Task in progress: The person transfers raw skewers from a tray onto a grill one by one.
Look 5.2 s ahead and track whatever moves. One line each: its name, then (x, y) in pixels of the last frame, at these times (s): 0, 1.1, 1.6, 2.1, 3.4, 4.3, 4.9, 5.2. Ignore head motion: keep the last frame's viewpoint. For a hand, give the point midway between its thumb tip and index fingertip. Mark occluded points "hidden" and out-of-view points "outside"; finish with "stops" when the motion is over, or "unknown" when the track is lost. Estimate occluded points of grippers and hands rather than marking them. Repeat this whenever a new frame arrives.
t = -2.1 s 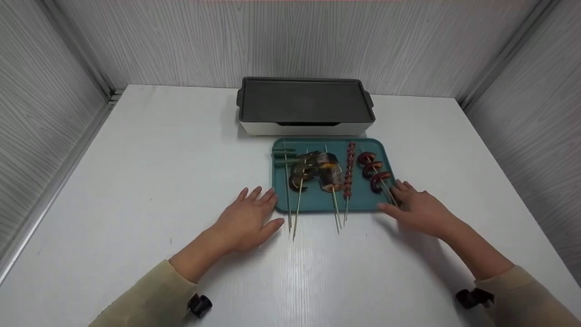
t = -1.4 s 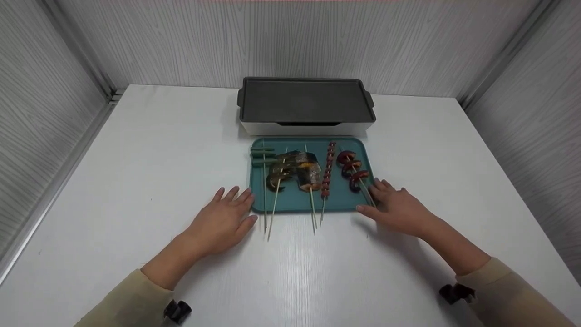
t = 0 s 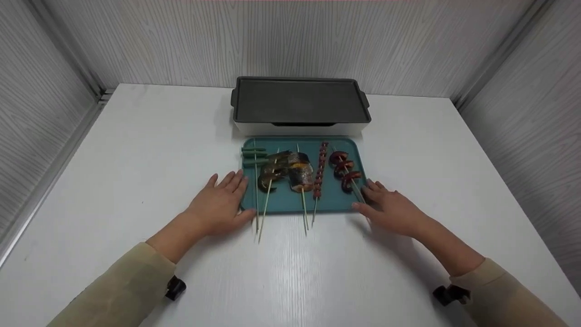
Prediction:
dark red octopus tentacle skewer: (346, 172) (345, 171) (345, 171) (344, 170) (362, 140) (354, 99) (353, 94) (352, 94)
right hand: (356, 192) (363, 207) (359, 211) (359, 207) (381, 182) (365, 135) (360, 124) (358, 123)

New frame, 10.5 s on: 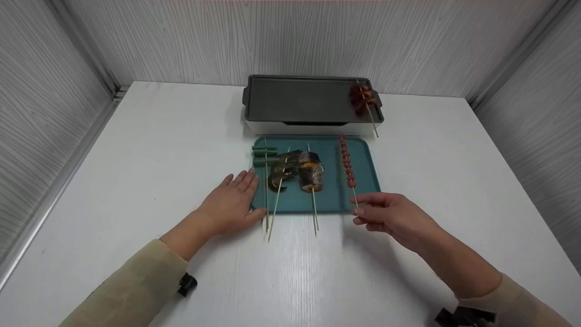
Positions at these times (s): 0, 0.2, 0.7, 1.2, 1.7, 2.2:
thin red meat skewer: (347, 162) (349, 153) (352, 126) (350, 103) (350, 91) (344, 95)
right hand: (350, 202) (354, 199) (355, 175) (351, 148) (347, 131) (341, 127)

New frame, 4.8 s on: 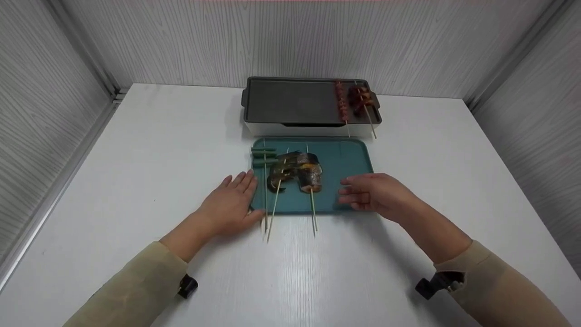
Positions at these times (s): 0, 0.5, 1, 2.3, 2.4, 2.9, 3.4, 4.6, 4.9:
silver fish chunk skewer: (310, 173) (310, 173) (310, 173) (311, 171) (311, 171) (314, 170) (318, 165) (326, 119) (324, 107)
right hand: (341, 178) (327, 207) (314, 219) (315, 215) (316, 215) (319, 212) (325, 210) (333, 167) (328, 151)

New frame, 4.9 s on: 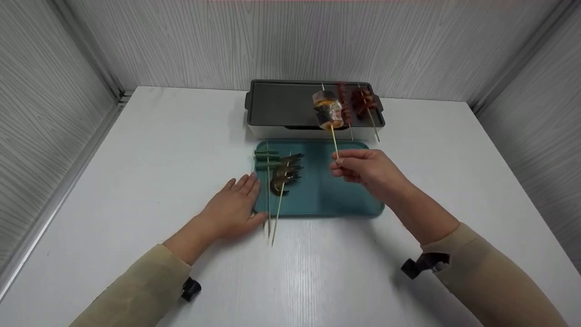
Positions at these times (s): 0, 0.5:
right hand: (331, 154) (325, 137)

